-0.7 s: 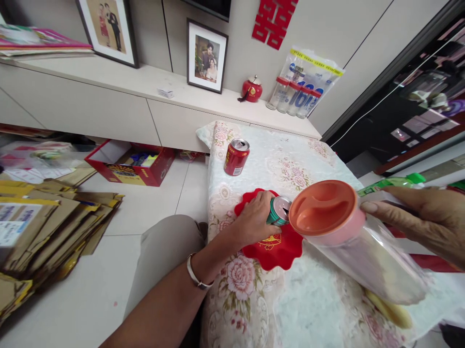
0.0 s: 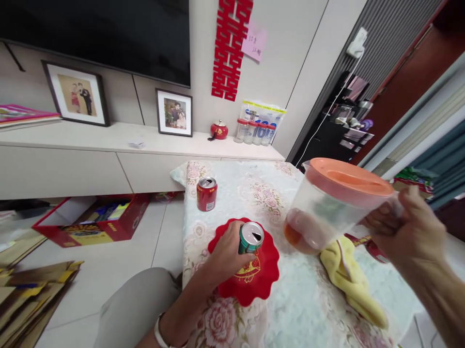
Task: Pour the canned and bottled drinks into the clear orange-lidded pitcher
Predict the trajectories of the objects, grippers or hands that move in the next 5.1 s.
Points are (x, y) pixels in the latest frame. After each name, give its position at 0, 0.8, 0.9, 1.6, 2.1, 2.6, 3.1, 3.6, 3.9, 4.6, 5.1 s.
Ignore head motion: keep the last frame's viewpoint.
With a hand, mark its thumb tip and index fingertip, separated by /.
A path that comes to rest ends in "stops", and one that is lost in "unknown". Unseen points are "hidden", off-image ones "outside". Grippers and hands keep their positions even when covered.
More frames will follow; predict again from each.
green drink can: (250, 241) (249, 240) (251, 239) (265, 250) (299, 278) (298, 285) (303, 285) (297, 281) (294, 278) (285, 272) (262, 261)
yellow cloth: (350, 279) (350, 279) (350, 279) (338, 260) (370, 273) (375, 280) (368, 277) (367, 296) (375, 304) (379, 305) (351, 298)
left hand: (249, 256)/(249, 233) (255, 253)/(253, 227) (255, 255)/(254, 228) (279, 265)/(266, 235) (311, 290)/(292, 258) (302, 292)/(294, 262) (308, 285)/(299, 263) unknown

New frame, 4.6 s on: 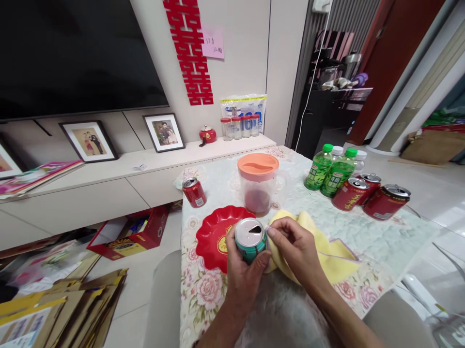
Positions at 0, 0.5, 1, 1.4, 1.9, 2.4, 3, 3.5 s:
green drink can: (250, 241) (230, 235) (243, 241) (246, 243) (243, 240) stops
yellow cloth: (312, 248) (306, 251) (310, 250) (310, 250) (307, 250) (305, 254) stops
left hand: (265, 248)/(242, 228) (246, 234)/(220, 225) (255, 245)/(233, 229) (260, 250)/(238, 231) (256, 243)/(233, 230) (250, 243)/(233, 227) (259, 245)/(237, 227) (258, 243)/(235, 226)
right hand: (266, 228)/(268, 235) (250, 243)/(253, 249) (260, 231)/(258, 231) (257, 229)/(253, 235) (264, 237)/(256, 226) (263, 235)/(251, 228) (265, 238)/(259, 223) (261, 236)/(257, 235)

